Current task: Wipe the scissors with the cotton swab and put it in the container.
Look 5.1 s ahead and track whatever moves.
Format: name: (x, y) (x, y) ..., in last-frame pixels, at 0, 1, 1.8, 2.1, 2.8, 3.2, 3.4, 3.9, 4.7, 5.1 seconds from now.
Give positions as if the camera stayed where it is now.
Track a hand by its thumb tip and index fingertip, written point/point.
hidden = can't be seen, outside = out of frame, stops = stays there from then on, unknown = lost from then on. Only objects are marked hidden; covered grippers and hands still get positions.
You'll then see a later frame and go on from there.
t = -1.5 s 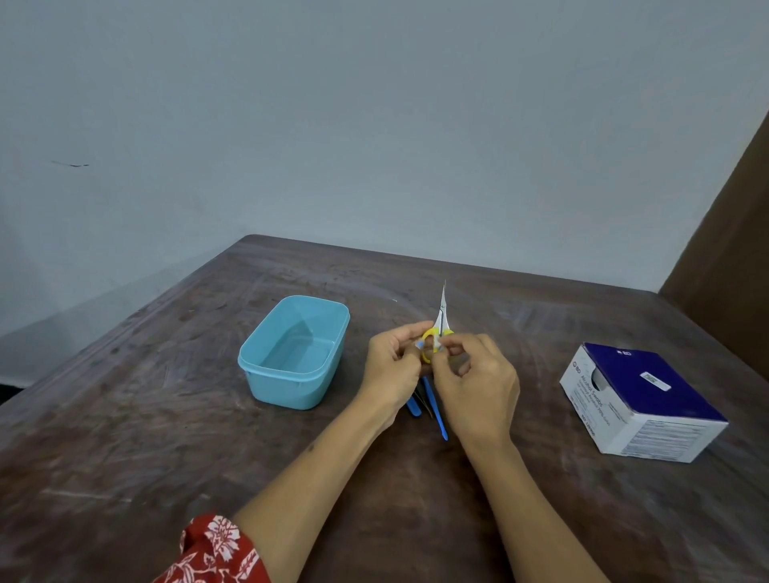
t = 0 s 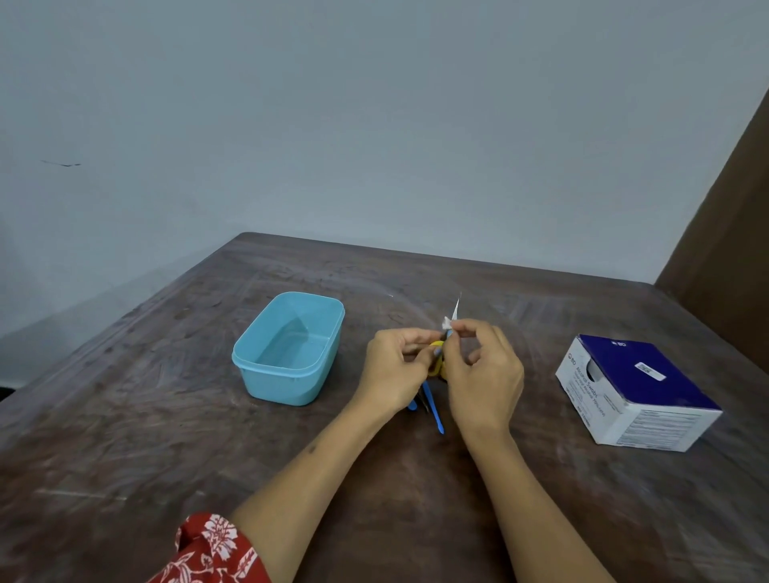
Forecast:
yellow-handled scissors: (445, 340) (457, 356) (434, 329) (433, 328) (430, 324) (421, 310) (417, 308) (428, 315) (374, 271) (307, 308)
white cotton swab: (447, 325) (470, 315) (435, 324) (442, 331) (439, 330) (435, 328) (432, 332) (444, 332) (462, 333) (454, 331)
left hand: (434, 347)/(443, 331) (440, 361)/(447, 344) (426, 335)/(433, 323) (424, 333)/(433, 321) (419, 330)/(424, 317) (412, 321)/(418, 307) (408, 320)/(413, 305) (417, 327)/(423, 314) (353, 278)/(362, 266) (293, 310)/(298, 305)
right hand: (453, 334)/(452, 325) (477, 326)/(473, 318) (440, 338)/(442, 337) (444, 338)/(447, 334) (447, 337)/(442, 327) (441, 335)/(439, 324) (432, 336)/(436, 331) (433, 340)/(429, 324) (469, 343)/(467, 332) (461, 341)/(457, 331)

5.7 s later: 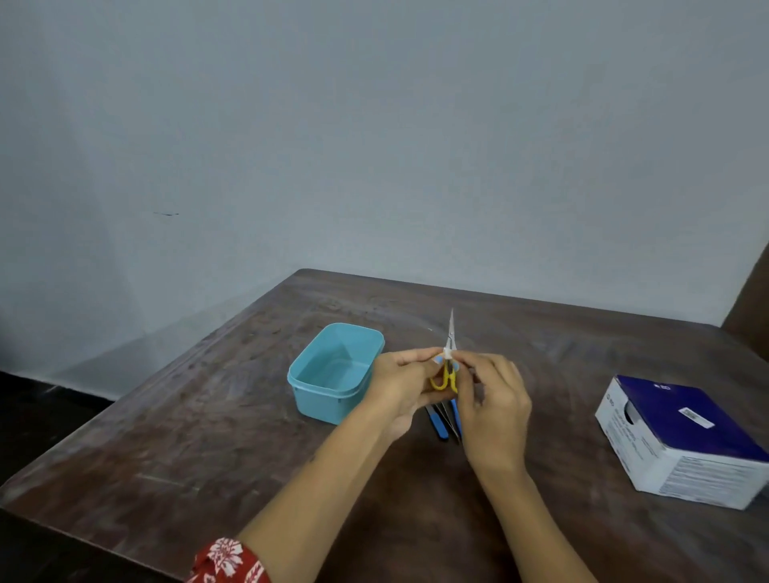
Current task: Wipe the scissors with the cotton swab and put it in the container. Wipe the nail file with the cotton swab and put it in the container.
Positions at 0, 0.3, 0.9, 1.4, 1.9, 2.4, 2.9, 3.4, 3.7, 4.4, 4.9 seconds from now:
yellow-handled scissors: (449, 358) (442, 347) (337, 354) (348, 381) stops
white cotton swab: (448, 353) (448, 358) (448, 367) (450, 367) (493, 358) (490, 362) (480, 363) (479, 363) (481, 359) (456, 364) (458, 372)
blue-handled nail file: (436, 421) (436, 421) (436, 421) (436, 421) (436, 421) (439, 422) (441, 423) (434, 387) (438, 386) (459, 357) (460, 360)
left hand: (442, 361)/(451, 356) (437, 348)/(445, 351) (318, 342)/(333, 347) (347, 364)/(339, 361) (412, 364)/(404, 366) (442, 418)/(423, 404) (437, 404)/(416, 392) (428, 401)/(413, 393) (438, 391)/(430, 379) (452, 395)/(463, 378) (452, 402)/(464, 387)
right hand: (457, 370)/(457, 356) (446, 374)/(436, 363) (466, 381)/(452, 366) (467, 382)/(454, 366) (506, 373)/(496, 359) (505, 377)/(494, 362) (494, 375)/(483, 362) (492, 375)/(482, 362) (494, 372)/(485, 361) (464, 374)/(459, 360) (460, 376)/(461, 371)

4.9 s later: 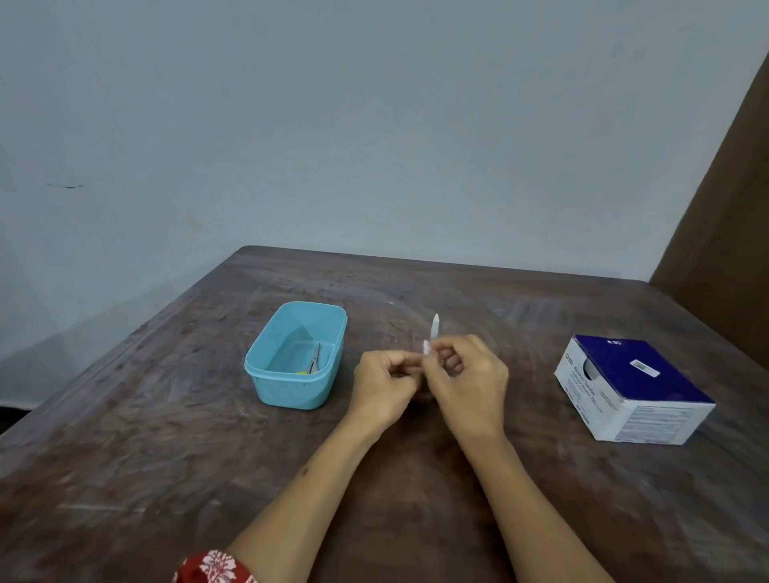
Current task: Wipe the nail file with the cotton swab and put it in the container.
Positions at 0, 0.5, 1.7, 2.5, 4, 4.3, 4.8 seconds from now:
white cotton swab: (427, 346) (444, 332) (431, 352) (431, 343) (413, 355) (413, 356) (425, 349)
blue-handled nail file: (433, 335) (443, 364) (432, 341) (434, 341) (411, 325) (411, 325) (421, 339)
left hand: (421, 377)/(432, 361) (443, 387)/(447, 372) (425, 379)/(436, 360) (427, 382)/(440, 362) (408, 323)/(426, 343) (408, 324)/(427, 340) (424, 354)/(426, 343)
right hand: (428, 350)/(429, 345) (452, 345)/(448, 332) (432, 357)/(434, 359) (436, 350)/(434, 344) (421, 364)/(416, 353) (421, 367)/(416, 356) (431, 355)/(427, 351)

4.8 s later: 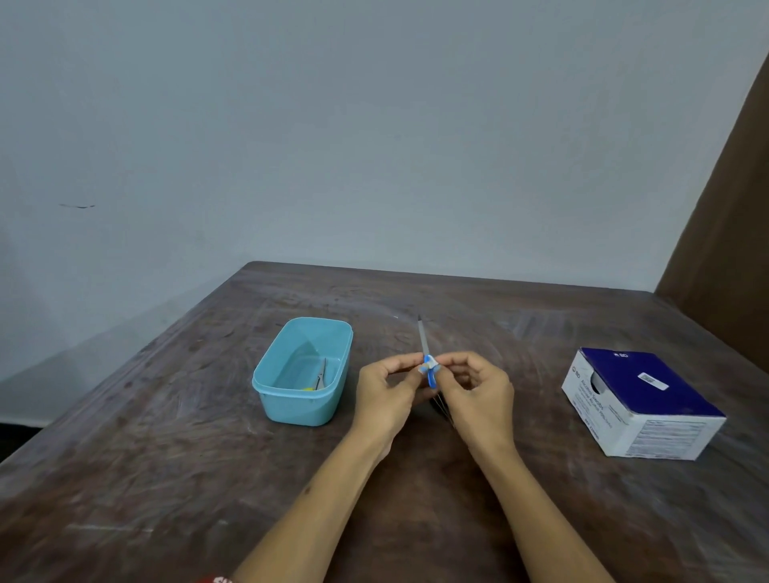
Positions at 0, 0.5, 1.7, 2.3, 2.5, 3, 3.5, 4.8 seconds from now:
white cotton swab: (430, 363) (421, 373) (429, 357) (426, 359) (424, 361) (442, 347) (448, 356) (455, 345)
blue-handled nail file: (427, 353) (426, 358) (433, 345) (429, 343) (429, 345) (443, 367) (446, 380) (450, 389)
left hand: (429, 368)/(431, 357) (420, 374)/(426, 356) (428, 371)/(435, 353) (437, 384)/(434, 352) (431, 388)/(433, 358) (438, 391)/(447, 368) (443, 403)/(455, 382) (445, 409)/(453, 390)
right hand: (437, 369)/(432, 365) (421, 373)/(424, 375) (436, 368)/(433, 356) (432, 369)/(429, 357) (431, 369)/(427, 357) (446, 360)/(446, 346) (452, 361)/(452, 355) (459, 356)/(458, 347)

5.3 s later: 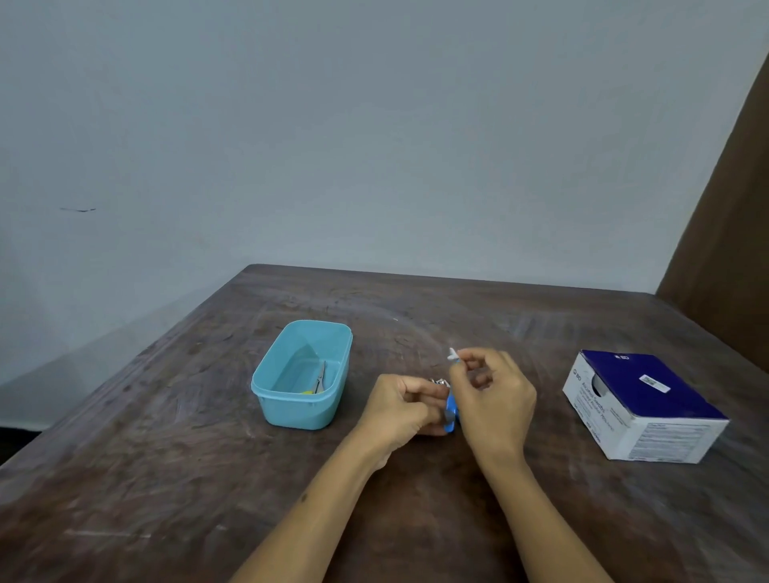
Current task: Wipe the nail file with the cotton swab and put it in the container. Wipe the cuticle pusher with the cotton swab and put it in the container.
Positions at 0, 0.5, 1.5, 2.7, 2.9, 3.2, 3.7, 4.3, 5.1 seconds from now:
white cotton swab: (453, 355) (444, 359) (437, 365) (426, 380) (424, 383) (422, 385) (436, 372) (492, 345) (462, 355)
blue-handled nail file: (452, 397) (445, 393) (437, 365) (421, 350) (418, 353) (417, 332) (319, 353) (316, 379) (316, 379)
dark metal tweezer-like cuticle tool: hidden hidden hidden hidden hidden hidden hidden (442, 406) (419, 374)
left hand: (446, 419)/(455, 398) (442, 415)/(451, 394) (432, 401)/(444, 376) (425, 357)/(430, 359) (424, 367)/(422, 356) (420, 345)/(423, 334) (301, 364)/(299, 357) (408, 356)/(400, 363) (406, 385)/(408, 380)
right hand: (457, 363)/(457, 356) (447, 367)/(447, 361) (440, 369)/(440, 363) (433, 380)/(429, 375) (428, 386)/(426, 386) (425, 389)/(432, 391) (436, 377)/(440, 379) (497, 354)/(496, 345) (464, 362)/(462, 348)

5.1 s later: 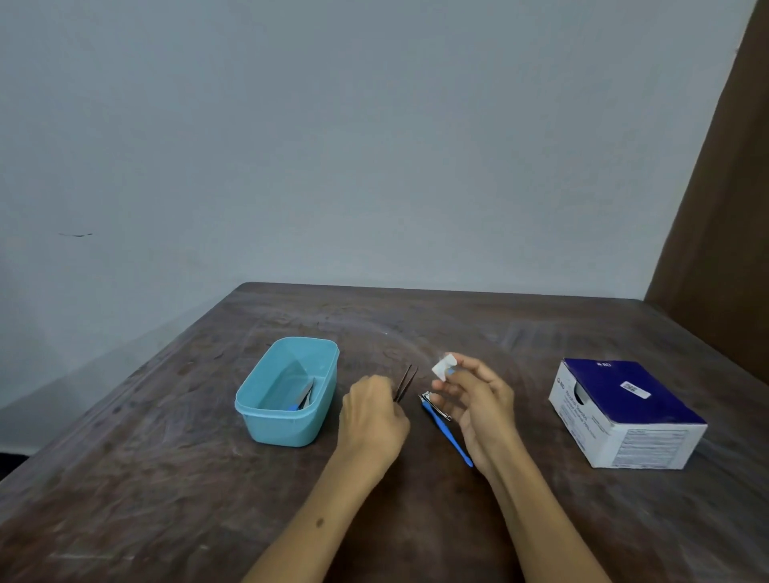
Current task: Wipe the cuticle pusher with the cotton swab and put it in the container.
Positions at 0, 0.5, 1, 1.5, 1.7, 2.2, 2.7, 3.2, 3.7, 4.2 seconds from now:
white cotton swab: (445, 367) (438, 372) (451, 382) (430, 367) (424, 371) (419, 371) (425, 366) (421, 369) (433, 359) (423, 370)
dark metal tweezer-like cuticle tool: (402, 387) (409, 367) (438, 380) (428, 377) (420, 375) (421, 367) (427, 370) (424, 363) (436, 365) (428, 363)
left hand: (391, 399)/(393, 394) (407, 387)/(410, 373) (434, 404)/(442, 389) (423, 400)/(431, 379) (416, 395)/(422, 380) (417, 391)/(420, 375) (417, 393)/(423, 379) (414, 391)/(422, 375) (423, 396)/(430, 388) (420, 396)/(430, 386)
right hand: (447, 374)/(444, 360) (438, 372)/(436, 359) (456, 378)/(446, 369) (436, 372)/(441, 349) (443, 375)/(434, 349) (416, 372)/(415, 370) (421, 369)/(421, 368) (416, 370)/(420, 372) (429, 361)/(433, 362) (418, 369)/(419, 377)

